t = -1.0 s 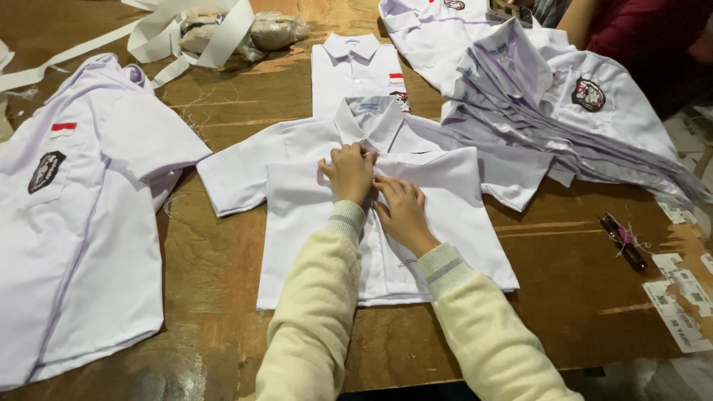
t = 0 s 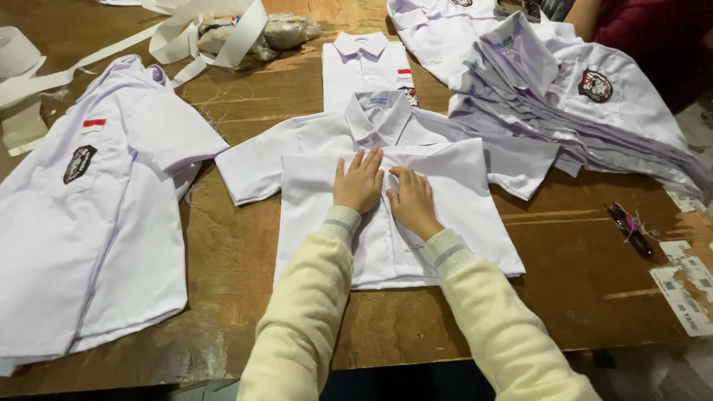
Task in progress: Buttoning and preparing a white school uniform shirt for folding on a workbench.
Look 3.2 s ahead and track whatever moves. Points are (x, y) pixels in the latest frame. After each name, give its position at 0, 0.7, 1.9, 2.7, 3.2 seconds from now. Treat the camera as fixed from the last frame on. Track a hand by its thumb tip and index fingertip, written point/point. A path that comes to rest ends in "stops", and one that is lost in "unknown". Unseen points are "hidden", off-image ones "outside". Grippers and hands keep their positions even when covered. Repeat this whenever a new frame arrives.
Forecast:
left hand: (382, 169)/(382, 151) (382, 215)/(377, 206) (387, 212)/(383, 213) stops
right hand: (388, 191)/(390, 172) (399, 201)/(398, 201) (395, 206)/(393, 203) (395, 212)/(393, 212) (396, 211)/(391, 209)

